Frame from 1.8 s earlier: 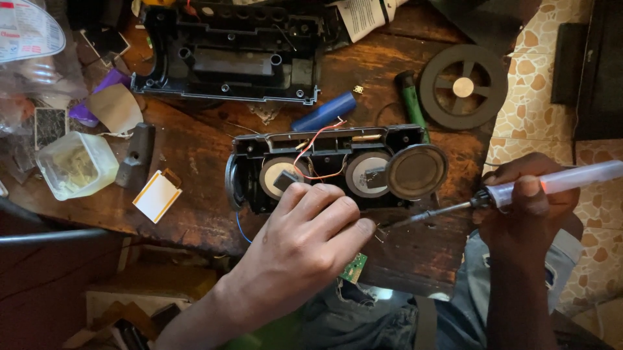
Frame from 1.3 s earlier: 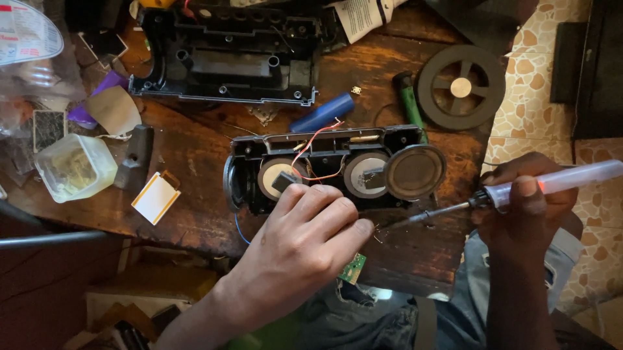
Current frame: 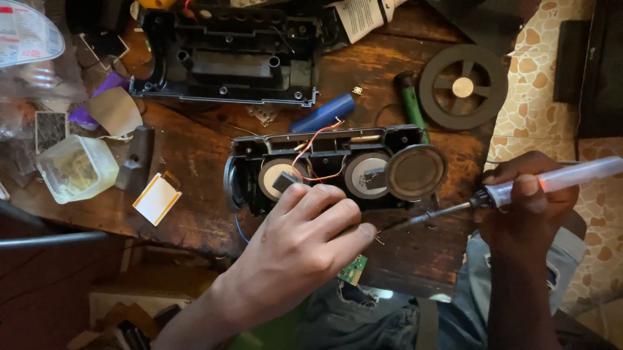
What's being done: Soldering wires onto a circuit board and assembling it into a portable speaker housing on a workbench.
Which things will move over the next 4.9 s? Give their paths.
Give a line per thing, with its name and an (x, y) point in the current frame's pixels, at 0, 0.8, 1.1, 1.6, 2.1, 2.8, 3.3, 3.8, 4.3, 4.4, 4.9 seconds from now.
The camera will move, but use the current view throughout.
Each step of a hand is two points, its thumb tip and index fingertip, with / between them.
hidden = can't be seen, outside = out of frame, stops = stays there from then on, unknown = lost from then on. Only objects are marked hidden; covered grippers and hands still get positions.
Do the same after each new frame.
soldering iron with translucent handle: (508, 192) (508, 191) (508, 191) (509, 192) (514, 196) (510, 195) (511, 194) (524, 197) (616, 288) (547, 307) (489, 257)
thin red speaker wire: (379, 238) (378, 238) (377, 238) (379, 237) (380, 238) (378, 238) (378, 239) (377, 240) (384, 244) stops
left hand: (362, 218)/(359, 233) (361, 215)/(358, 233) (363, 217)/(358, 234) (364, 217)/(357, 233) (360, 218)/(356, 235) (358, 215)/(353, 235) (358, 216)/(355, 234) (357, 219)/(353, 236) (377, 233)/(365, 247) (382, 238)/(370, 248) (378, 248)/(366, 253)
right hand: (521, 175)/(496, 183) (521, 174)/(495, 184) (518, 173)/(494, 185) (520, 177)/(497, 182) (528, 187)/(501, 187) (520, 181)/(495, 186) (522, 182)/(498, 186) (543, 187)/(519, 188) (529, 280)/(597, 296) (477, 291)/(539, 321) (393, 258)/(479, 282)

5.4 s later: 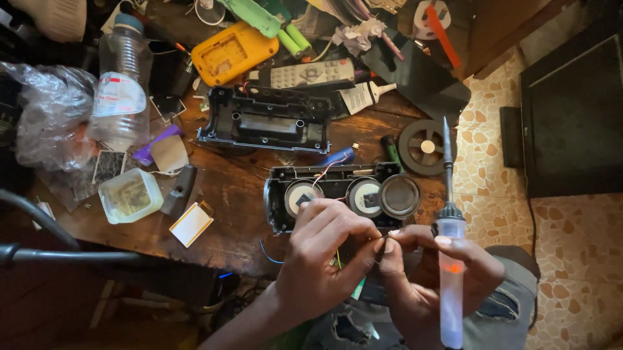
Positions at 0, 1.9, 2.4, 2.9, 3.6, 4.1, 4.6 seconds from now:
soldering iron with translucent handle: (451, 238) (533, 292) (489, 294) stops
thin red speaker wire: (384, 238) (380, 260) stops
left hand: (381, 238)/(372, 239) (366, 237)/(361, 259) stops
right hand: (394, 246)/(449, 251) (518, 277)/(506, 294) (494, 287)/(483, 288) (475, 279)/(503, 301) (494, 290)/(478, 282) (485, 279)/(478, 285) (486, 285)/(496, 292)

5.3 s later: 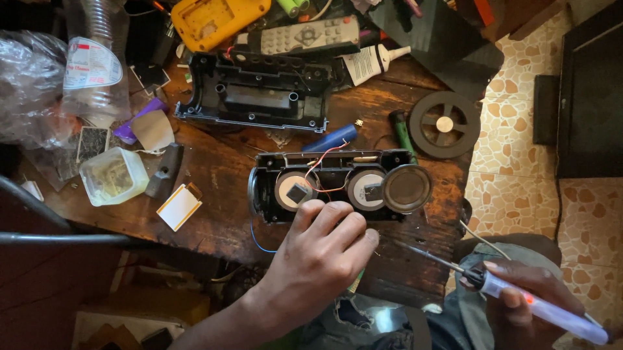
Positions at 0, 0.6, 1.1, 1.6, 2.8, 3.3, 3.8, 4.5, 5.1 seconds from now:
soldering iron with translucent handle: (498, 287) (499, 285) (499, 284) (500, 288) (533, 311) (506, 314) (455, 320) (406, 288) (402, 280)
green circuit board: (356, 279) (356, 279) (356, 279) (356, 279) (356, 279) (334, 267) (316, 264) (310, 251) (307, 253)
thin red speaker wire: (378, 253) (377, 251) (376, 250) (376, 253) (359, 239) (304, 215) (295, 220) (281, 212) (279, 210)
left hand: (363, 224)/(358, 248) (360, 223)/(359, 247) (360, 223)/(359, 246) (362, 225)/(360, 244) (351, 235)/(351, 234) (311, 254)/(312, 252) (292, 257)/(297, 255) (271, 245)/(284, 241) (272, 241)/(282, 240)
right hand: (485, 266)/(518, 298) (489, 267)/(502, 290) (512, 279)/(498, 259) (493, 272)/(516, 294) (602, 294)/(565, 306) unknown

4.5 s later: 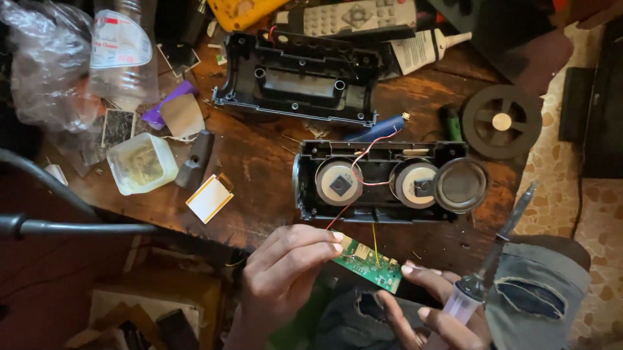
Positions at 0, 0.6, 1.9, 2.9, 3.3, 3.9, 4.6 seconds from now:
soldering iron with translucent handle: (463, 303) (459, 294) (470, 300) (471, 295) stops
right hand: (382, 294)/(424, 316) (385, 295)/(427, 310) (390, 290)/(441, 312) (392, 301)/(436, 298) (392, 303)/(439, 301) stops

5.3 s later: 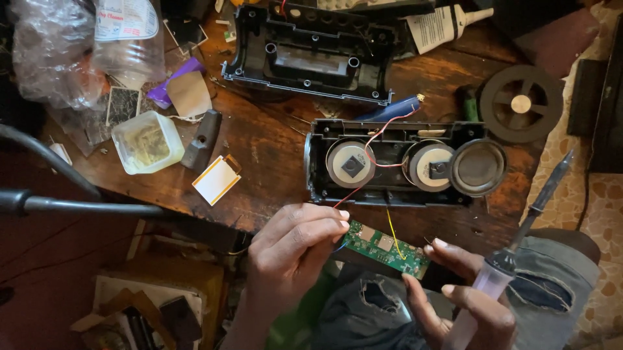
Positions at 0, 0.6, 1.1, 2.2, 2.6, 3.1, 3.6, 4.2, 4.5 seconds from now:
soldering iron with translucent handle: (493, 280) (493, 279) (491, 280) (501, 290) (506, 296) (510, 297) (505, 285) (505, 288) (498, 281)
left hand: (338, 233)/(343, 228) (340, 232)/(345, 227) (338, 231)/(346, 229) (343, 224)/(349, 225) (347, 228)/(351, 226) (352, 227)/(356, 226) (348, 229)/(353, 226) (341, 226)/(347, 223) (338, 226)/(344, 223)
right hand: (402, 290)/(458, 287) (404, 291)/(459, 288) (406, 285)/(460, 290) (429, 297)/(442, 269) (431, 301)/(448, 268) (466, 300)/(449, 263) (409, 294)/(462, 286) (445, 302)/(446, 271) (405, 293)/(458, 279)

